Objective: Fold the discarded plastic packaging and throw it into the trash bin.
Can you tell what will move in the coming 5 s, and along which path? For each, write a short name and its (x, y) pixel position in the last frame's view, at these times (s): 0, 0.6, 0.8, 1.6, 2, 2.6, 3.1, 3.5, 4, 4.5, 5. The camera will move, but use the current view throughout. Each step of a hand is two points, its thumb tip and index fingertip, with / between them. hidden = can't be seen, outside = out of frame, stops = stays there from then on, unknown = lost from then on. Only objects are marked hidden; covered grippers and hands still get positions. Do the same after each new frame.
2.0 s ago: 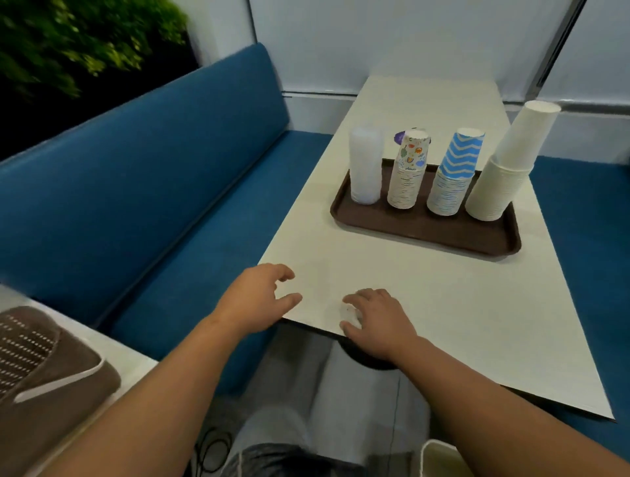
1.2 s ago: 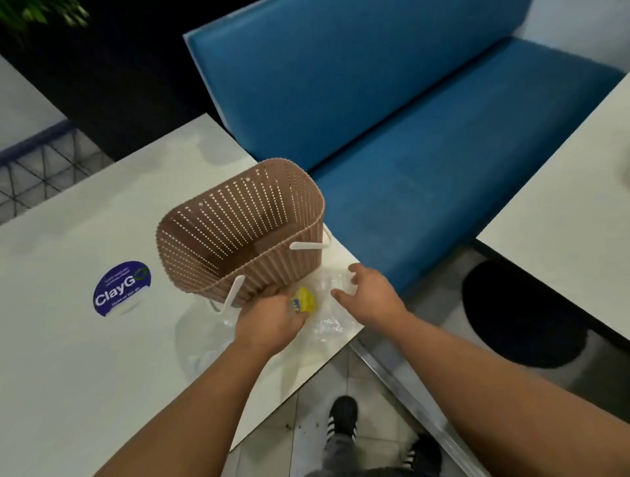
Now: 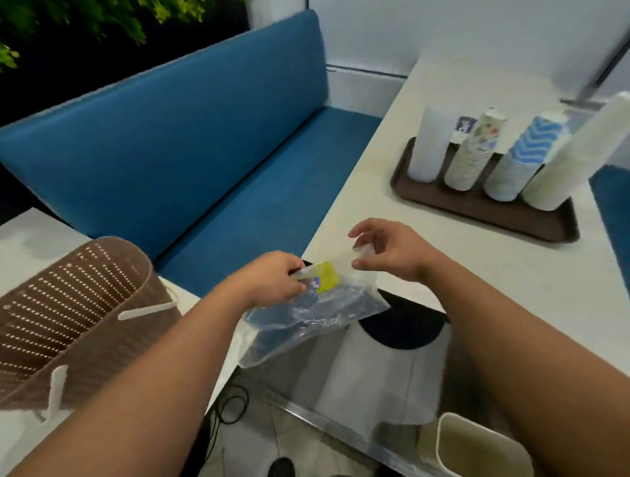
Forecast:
clear plastic bag with yellow label: (315, 303) (487, 192) (458, 260) (450, 259) (450, 256) (453, 257) (445, 246) (426, 242) (449, 246) (447, 271) (447, 248)
left hand: (302, 287)/(302, 289) (451, 192)/(456, 189) (430, 259)/(428, 263) (414, 240)/(404, 242) (409, 233)/(408, 229) (418, 245)/(418, 252) (418, 226)/(395, 228) (482, 265)/(479, 243) (465, 251)/(450, 225) (458, 322)/(459, 298) (449, 241)/(451, 248)
right hand: (350, 269)/(349, 243) (530, 211)/(528, 201) (503, 281)/(497, 272) (502, 275)/(501, 263) (502, 280)/(496, 272) (505, 277)/(499, 275) (501, 254)/(501, 253) (499, 254)/(502, 258) (497, 254)/(499, 262) (504, 271)/(491, 259) (454, 283)/(445, 284)

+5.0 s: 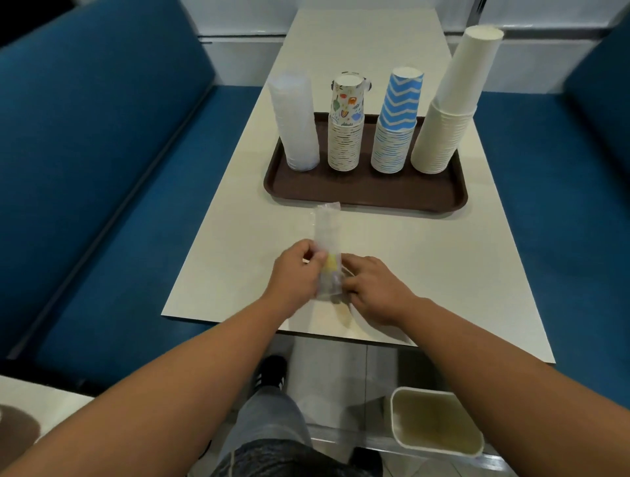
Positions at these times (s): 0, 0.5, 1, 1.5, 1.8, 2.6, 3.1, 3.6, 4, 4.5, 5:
clear plastic bag with yellow label: (329, 254) (326, 258) (335, 276) (339, 269) (339, 266) (387, 308) (460, 371) (529, 461) (444, 425) (434, 432) (424, 439)
left hand: (322, 251)/(325, 258) (318, 250)/(307, 248) (325, 303)/(329, 299) (339, 251)/(341, 251) (340, 244)/(342, 246) (377, 293)/(385, 293) (438, 362)/(441, 360) (517, 474)/(526, 457) (437, 424)/(445, 427) (437, 432)/(438, 423) (444, 417)/(444, 422)
right hand: (344, 291)/(337, 293) (343, 286)/(329, 264) (341, 305)/(331, 271) (341, 304)/(340, 280) (343, 293)/(346, 276) (385, 286)/(380, 291) (452, 365)/(448, 358) (523, 458)/(514, 429) (469, 416)/(473, 393) (473, 396)/(465, 397) (459, 409)/(460, 397)

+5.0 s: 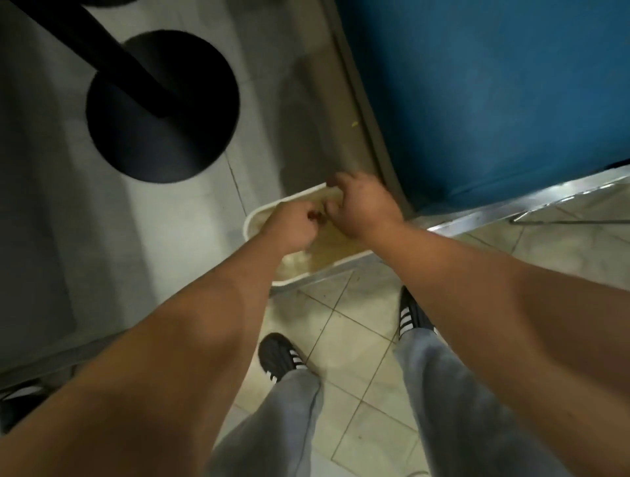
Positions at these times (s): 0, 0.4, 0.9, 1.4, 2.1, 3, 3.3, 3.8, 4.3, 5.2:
left hand: (317, 222)/(319, 227) outside unknown
right hand: (326, 199)/(329, 181) outside/(20, 216) unknown

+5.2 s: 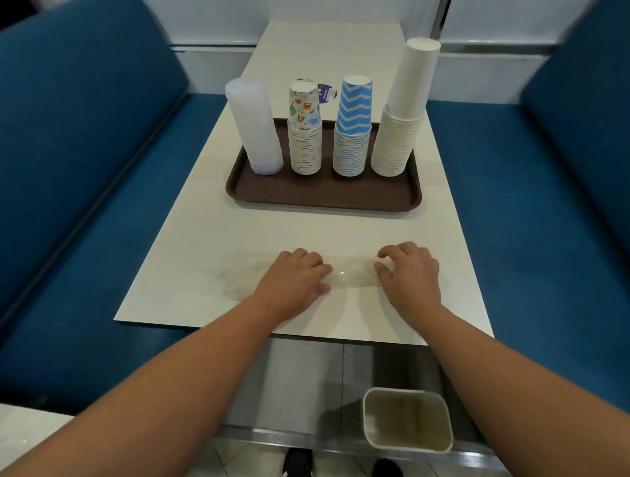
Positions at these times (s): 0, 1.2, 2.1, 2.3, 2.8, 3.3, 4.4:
clear plastic bag: (340, 272) (326, 269) (336, 274) (334, 271) (337, 261) (341, 264) (353, 283)
left hand: (327, 283)/(325, 272) (269, 249)/(261, 245) (343, 290)/(325, 253) (379, 335)/(365, 291) (336, 269)/(339, 276) (337, 249)/(313, 251) (349, 264)/(344, 249)
right hand: (382, 260)/(381, 254) (391, 262)/(393, 256) (390, 271)/(390, 276) (394, 262)/(393, 279) (349, 284)/(339, 275) (359, 277)/(347, 272) (365, 305)/(357, 308)

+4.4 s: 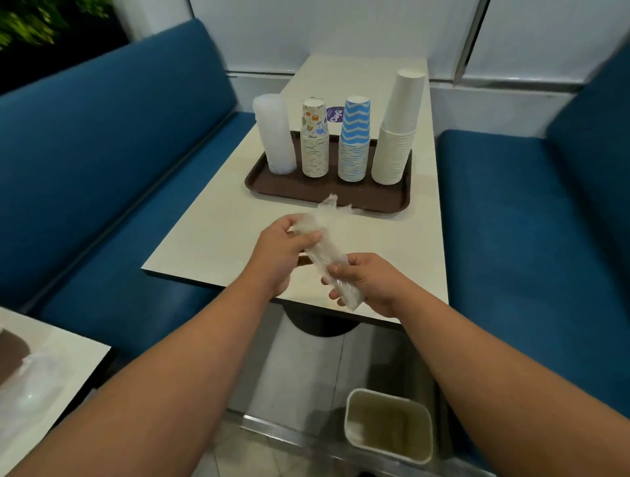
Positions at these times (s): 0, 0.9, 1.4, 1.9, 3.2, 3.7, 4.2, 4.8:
clear plastic bag: (327, 256) (324, 292) (363, 295) (395, 335) hidden (370, 436) hidden hidden
left hand: (319, 233)/(317, 221) (305, 279)/(310, 284) (358, 304)/(352, 308) (403, 342)/(402, 333) unknown
right hand: (329, 268)/(324, 272) (304, 260)/(296, 251) (425, 291)/(416, 292) (412, 343)/(394, 342) (427, 403)/(422, 407) (414, 400)/(421, 391) (388, 384)/(384, 381) (128, 411)/(135, 407)

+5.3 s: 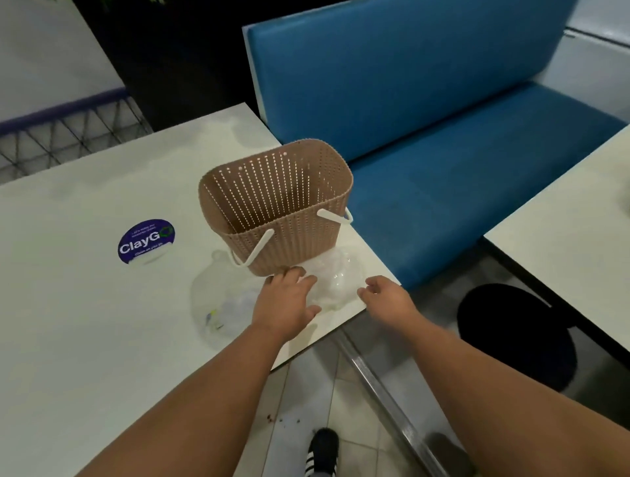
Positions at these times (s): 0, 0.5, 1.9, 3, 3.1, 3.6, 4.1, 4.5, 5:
translucent whitish plastic bag: (323, 280) (324, 280) outside outside outside outside outside outside outside
left hand: (320, 301)/(315, 272) (321, 298)/(311, 269) outside outside outside outside outside outside outside
right hand: (360, 289)/(366, 281) (348, 281)/(355, 277) outside outside outside outside outside outside outside

